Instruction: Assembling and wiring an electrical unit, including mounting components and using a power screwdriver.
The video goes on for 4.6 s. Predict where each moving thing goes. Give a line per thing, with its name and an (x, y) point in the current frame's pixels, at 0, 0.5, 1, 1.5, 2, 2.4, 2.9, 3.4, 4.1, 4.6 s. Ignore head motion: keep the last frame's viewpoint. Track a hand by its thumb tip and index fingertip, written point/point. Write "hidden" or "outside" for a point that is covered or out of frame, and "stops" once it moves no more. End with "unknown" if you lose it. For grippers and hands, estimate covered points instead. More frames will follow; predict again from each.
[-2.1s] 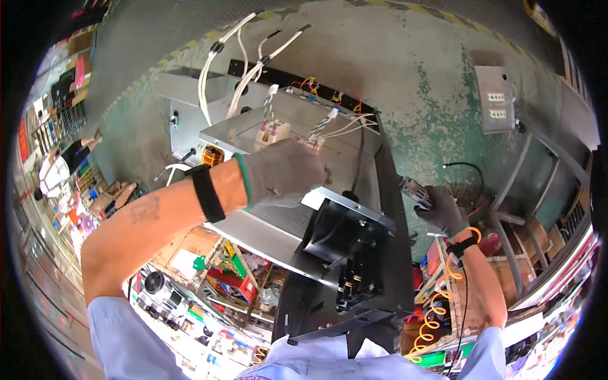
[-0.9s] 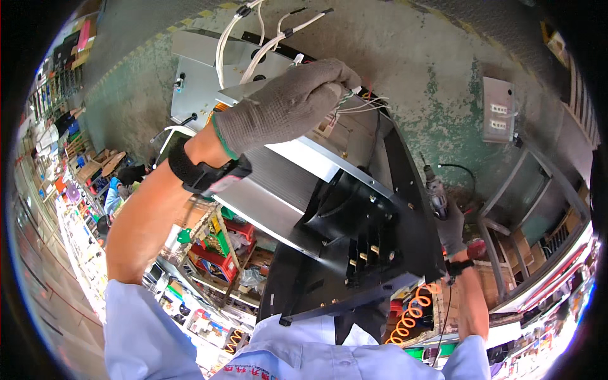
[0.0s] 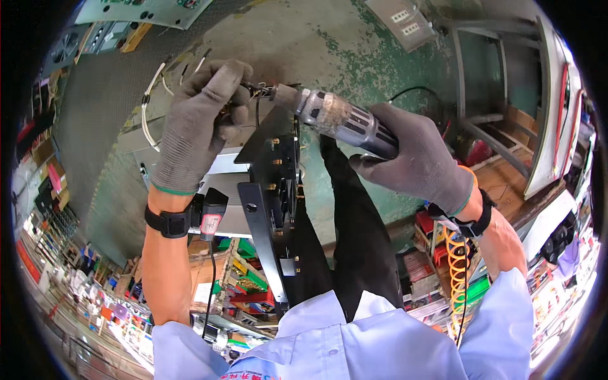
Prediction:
pneumatic screwdriver: (337, 118) (345, 108) (356, 143) (341, 158) (365, 153) (376, 145) (374, 144) (380, 142) (349, 149) (372, 145)
left hand: (232, 71)/(248, 77) (227, 36)/(246, 30) (215, 132)/(211, 127) (219, 146)/(209, 145) (249, 159)/(232, 151) (250, 159)/(235, 151) (251, 158)/(234, 152) (256, 157)/(235, 150) (252, 165)/(226, 157) (221, 135)/(213, 133)
right hand: (365, 162)/(367, 125) (368, 161)/(369, 127) (374, 168)/(375, 146) (364, 178)/(363, 158) (371, 170)/(369, 149) (375, 164)/(374, 145) (377, 159)/(371, 140) (377, 159)/(364, 134) (367, 163)/(362, 139) (382, 163)/(378, 142)

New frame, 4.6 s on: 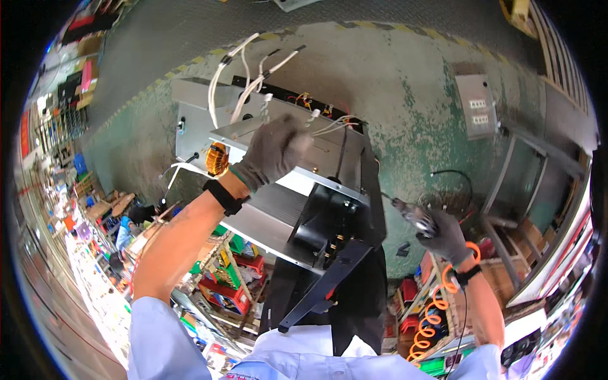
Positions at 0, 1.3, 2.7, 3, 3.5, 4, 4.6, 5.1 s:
pneumatic screwdriver: (419, 219) outside (268, 113) (258, 110) (278, 118) (293, 137) (296, 138) (283, 133)
left hand: (308, 151)/(298, 143) (199, 320)/(223, 324) (272, 140)/(254, 146) (272, 142)/(255, 148) (274, 143)/(261, 149) (281, 140)/(263, 150) (284, 141)/(266, 150) (287, 142)/(268, 152)
right hand: (420, 238)/(425, 219) outside/(313, 372) (262, 128)/(272, 108) (256, 122)/(263, 109) (269, 129)/(277, 128) (285, 138)/(286, 134) (289, 139)/(288, 135) (264, 134)/(272, 131)

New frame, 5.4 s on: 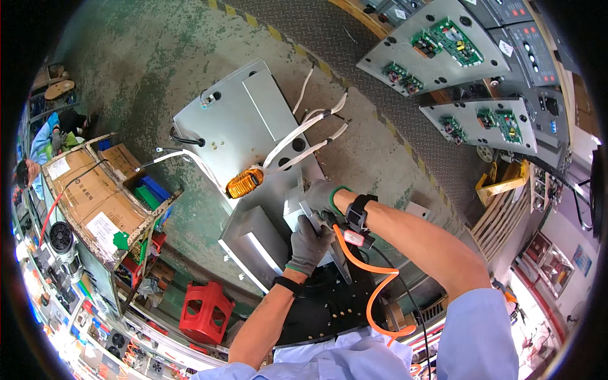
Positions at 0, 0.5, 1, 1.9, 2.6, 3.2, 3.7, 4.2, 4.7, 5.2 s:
pneumatic screwdriver: (326, 215) (327, 216) (350, 226) (323, 305) (316, 308) (311, 292) (311, 289) (312, 287) (308, 295) (283, 292)
left hand: (327, 228)/(310, 224) (326, 227)/(309, 223) (323, 225)/(308, 222) (301, 276)/(321, 259) (304, 290)/(320, 260) (298, 270)/(313, 252) (297, 273)/(313, 258) (299, 272)/(315, 259) (287, 273)/(304, 264) (269, 266)/(282, 252)
right hand: (308, 200)/(313, 207) (316, 207)/(317, 208) (352, 246)/(352, 211) (340, 305)/(341, 283) (328, 286)/(328, 278) (336, 186)/(332, 182) (309, 181)/(307, 178) (309, 182)/(305, 177) (306, 184)/(303, 180) (290, 179)/(292, 177)

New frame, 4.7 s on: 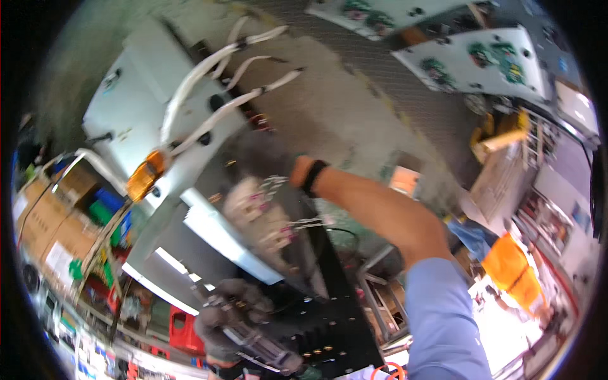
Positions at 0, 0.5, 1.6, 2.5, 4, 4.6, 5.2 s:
pneumatic screwdriver: (251, 338) (224, 326) (248, 340) (250, 338) (248, 339) (253, 345) (250, 341)
left hand: (209, 310)/(241, 288) (195, 293)/(211, 270) (214, 323)/(239, 295) (220, 321)/(245, 292) (216, 312)/(241, 295) (217, 312)/(236, 301) (211, 315)/(238, 296)
right hand: (243, 159)/(241, 155) (223, 158)/(226, 153) (243, 155)/(237, 149) (244, 156)/(240, 147) (242, 159)/(243, 154) (242, 161)/(237, 154) (247, 159)/(242, 155)

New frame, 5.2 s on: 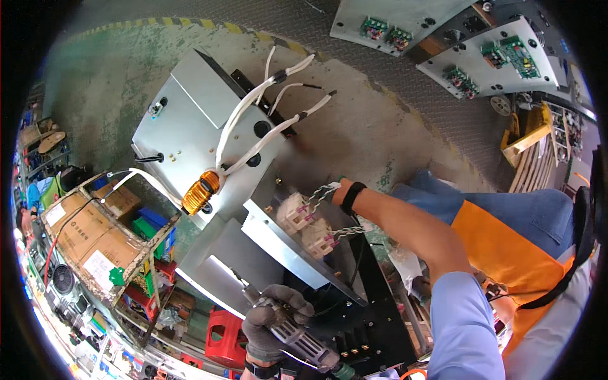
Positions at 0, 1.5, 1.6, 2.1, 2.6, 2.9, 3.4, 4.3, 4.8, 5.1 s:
pneumatic screwdriver: (294, 336) (295, 333) (295, 334) (297, 338) (295, 338) (297, 337) (296, 337) (294, 325) (288, 318) (286, 313)
left hand: (259, 311)/(285, 296) (265, 314)/(292, 296) (265, 314)/(292, 296) (256, 310)/(277, 293) (253, 308)/(274, 290) (253, 310)/(277, 291) (257, 315)/(286, 297) (276, 303)/(305, 283) (282, 302)/(303, 285) (283, 300)/(303, 286)
right hand: (292, 178)/(287, 175) (290, 178)/(287, 173) (288, 179)/(288, 174) (295, 174)/(295, 173) (285, 174)/(284, 171) (286, 175)/(282, 172) (291, 173)/(283, 169) (292, 170)/(287, 164) (304, 164)/(299, 152) (305, 162)/(301, 154)

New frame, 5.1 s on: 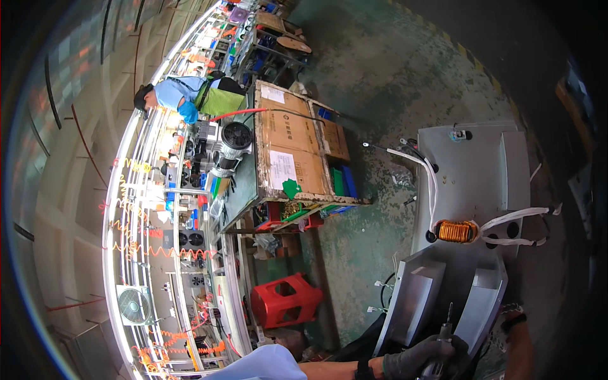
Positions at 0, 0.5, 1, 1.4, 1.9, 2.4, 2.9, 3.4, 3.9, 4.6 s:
pneumatic screwdriver: (438, 357) (428, 379) (428, 377) (428, 379) (430, 378) (426, 378) (428, 377) (429, 376) (430, 376) outside
left hand: (453, 349)/(465, 350) (443, 357)/(458, 360) (435, 357)/(451, 359) (433, 357)/(450, 358) (433, 357)/(451, 359) (430, 355)/(448, 356) (432, 353)/(449, 357) (432, 355)/(450, 356) (435, 355)/(450, 357) (464, 353)/(460, 364)
right hand: (503, 272)/(505, 263) (497, 271)/(497, 267) (493, 274)/(494, 265) (491, 274)/(494, 264) (493, 271)/(494, 265) (499, 271)/(500, 261) (493, 273)/(493, 267) (492, 274)/(492, 269) (493, 274)/(493, 268) outside/(486, 369)

